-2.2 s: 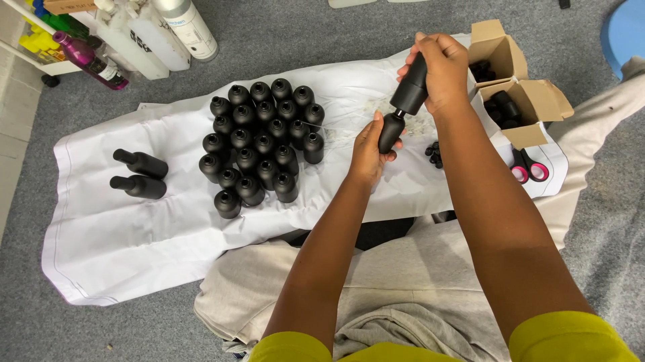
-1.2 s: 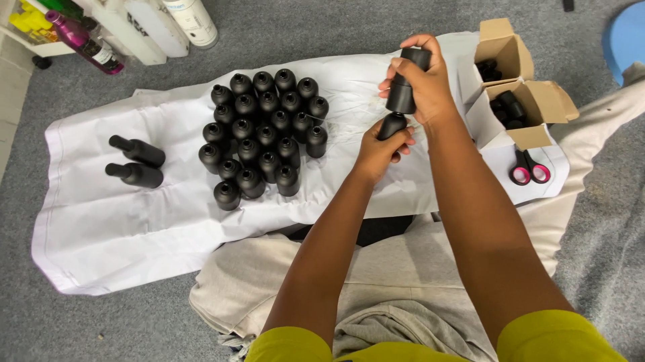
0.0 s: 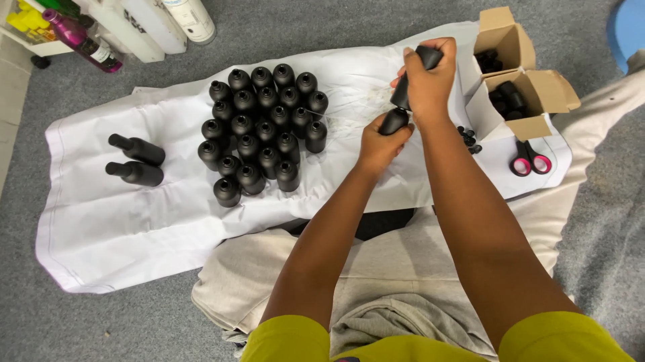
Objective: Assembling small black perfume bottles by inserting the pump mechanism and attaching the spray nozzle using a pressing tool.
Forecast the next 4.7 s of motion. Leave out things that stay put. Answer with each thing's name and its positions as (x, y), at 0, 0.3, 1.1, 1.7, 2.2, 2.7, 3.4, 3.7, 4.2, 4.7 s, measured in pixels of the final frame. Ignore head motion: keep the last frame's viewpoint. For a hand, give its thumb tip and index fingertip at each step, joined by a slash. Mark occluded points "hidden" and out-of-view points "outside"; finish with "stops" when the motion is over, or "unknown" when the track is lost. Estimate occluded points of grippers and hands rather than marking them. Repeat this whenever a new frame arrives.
small black perfume bottle: (393, 123) (398, 120) (393, 126) (387, 132) (384, 125) (385, 127) (391, 117) (399, 107) (405, 109) (390, 97)
black cylindrical pressing tool: (414, 77) (430, 66) (448, 61) (439, 77) (449, 77) stops
left hand: (410, 130)/(405, 121) (415, 129)/(410, 122) (384, 112)/(408, 107) (378, 110)/(404, 123) (368, 98)/(399, 119) (363, 98)/(398, 121) (370, 100)/(401, 119) (380, 102)/(407, 114) (407, 121)/(401, 108) (395, 111)/(385, 97)
right hand: (409, 53)/(425, 47) (441, 30)/(451, 28) (433, 61)/(453, 33) (430, 78)/(442, 52) (412, 89)/(399, 84) (386, 99)/(381, 101) (391, 90)/(386, 102) (410, 81)/(401, 75) (416, 68)/(404, 88) (390, 92)/(394, 78)

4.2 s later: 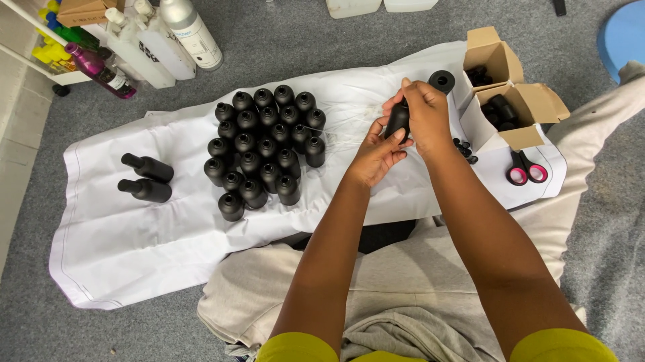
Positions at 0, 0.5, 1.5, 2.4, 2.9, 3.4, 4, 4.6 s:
small black perfume bottle: (398, 121) (384, 110) (385, 106) (386, 114) (379, 121) (380, 128) (385, 130) (386, 134)
black cylindrical pressing tool: (437, 88) (437, 88) (437, 88) (437, 88) (429, 91) (443, 47) (404, 78) (394, 90)
left hand: (401, 132)/(395, 120) (389, 122)/(380, 110) (379, 118)/(374, 102) (396, 124)/(375, 100) (396, 128)/(374, 112) (394, 139)/(382, 117) (397, 144)/(387, 121) (398, 145)/(393, 129)
right hand: (405, 82)/(396, 101) (383, 105)/(386, 92) (386, 111)/(392, 86) (396, 109)/(393, 93) (427, 87)/(441, 63) (460, 23)/(470, 7) (403, 51)/(408, 47) (377, 72)/(386, 59)

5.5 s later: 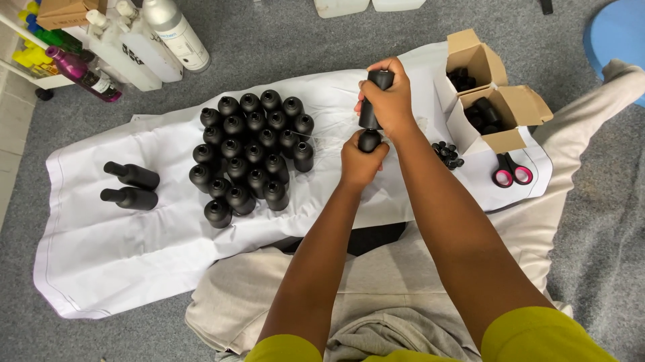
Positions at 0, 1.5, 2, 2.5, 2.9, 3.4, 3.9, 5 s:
black cylindrical pressing tool: (375, 100) (405, 77) (377, 97) (380, 99) (385, 101) (383, 100) (419, 71) (418, 90)
right hand: (364, 85)/(371, 70) (405, 52)/(412, 42) (366, 80)/(374, 67) (369, 84)/(379, 70) (375, 86)/(388, 71) (372, 80)/(388, 71) (408, 61)/(430, 36) (412, 65)/(414, 62)

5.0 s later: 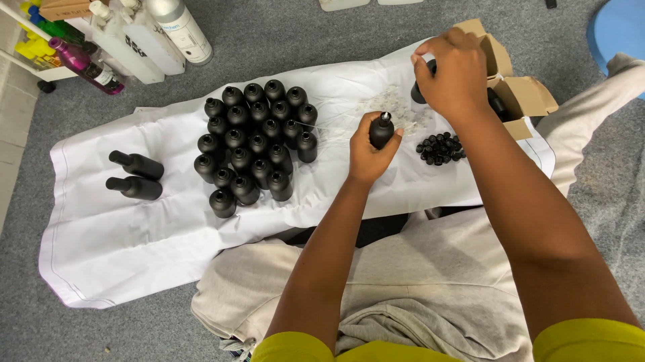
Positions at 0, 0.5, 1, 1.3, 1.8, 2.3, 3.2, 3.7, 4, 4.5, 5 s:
small black perfume bottle: (381, 131) (384, 130) (381, 129) (387, 128) (395, 118) (385, 113) (386, 112) (391, 114) (390, 112) (388, 112) (386, 107)
left hand: (400, 133)/(388, 120) (395, 127)/(389, 119) (395, 132)/(386, 118) (399, 131)/(391, 106) (403, 130)/(385, 107) (392, 131)/(367, 95) (380, 129)/(387, 103) (395, 130)/(378, 104) (389, 126)/(377, 101) (390, 130)/(359, 101) (379, 121)/(361, 94)
right hand: (419, 58)/(421, 55) (390, 121)/(392, 111) (403, 100)/(392, 111) (384, 146)/(394, 123) (400, 119)/(400, 107) (400, 109)/(398, 94) (400, 113)/(390, 97) (399, 112)/(394, 88) (428, 93)/(417, 93) (421, 100)/(415, 93) (422, 102)/(415, 88)

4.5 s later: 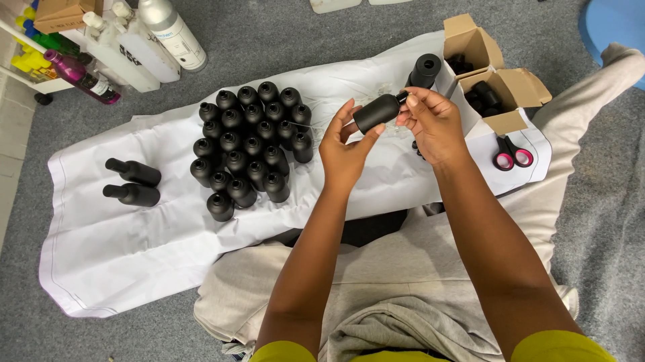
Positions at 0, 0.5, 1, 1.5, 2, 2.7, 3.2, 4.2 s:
small black perfume bottle: (379, 112) (377, 106) (374, 108) (379, 115) (382, 119) (383, 132) (370, 146) (383, 131)
left hand: (382, 129)/(350, 102) (369, 121)/(351, 94) (367, 125)/(350, 98) (374, 129)/(360, 111) (380, 133)/(370, 112) (352, 137)/(352, 126) (372, 162)/(365, 129) (374, 125)/(371, 110)
right hand: (411, 98)/(405, 91) (413, 99)/(406, 86) (408, 99)/(402, 86) (406, 99)/(404, 88) (405, 98)/(402, 91) (383, 112)/(383, 106) (378, 124)/(372, 125) (378, 147)/(375, 116)

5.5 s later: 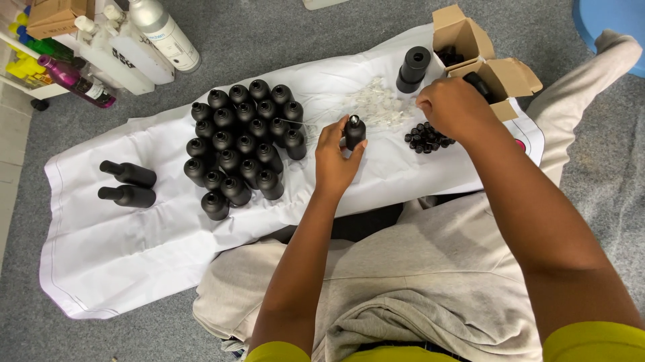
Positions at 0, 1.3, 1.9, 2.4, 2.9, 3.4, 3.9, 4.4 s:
small black spray nozzle: hidden (389, 64) (380, 74) (369, 105) (369, 108) (368, 111) (368, 109) (355, 114)
left hand: (363, 141)/(345, 114) (368, 146)/(353, 124) (368, 145)/(354, 123) (369, 141)/(353, 121) (367, 140)/(354, 120) (366, 139)/(352, 124) (363, 139)/(352, 116) (359, 142)/(356, 124)
right hand: (428, 99)/(428, 110) (399, 67)/(388, 53) (387, 81)/(381, 62) (366, 110)/(365, 96) (369, 114)/(366, 101) (370, 118)/(367, 105) (368, 115)/(367, 103) (356, 119)/(354, 105)

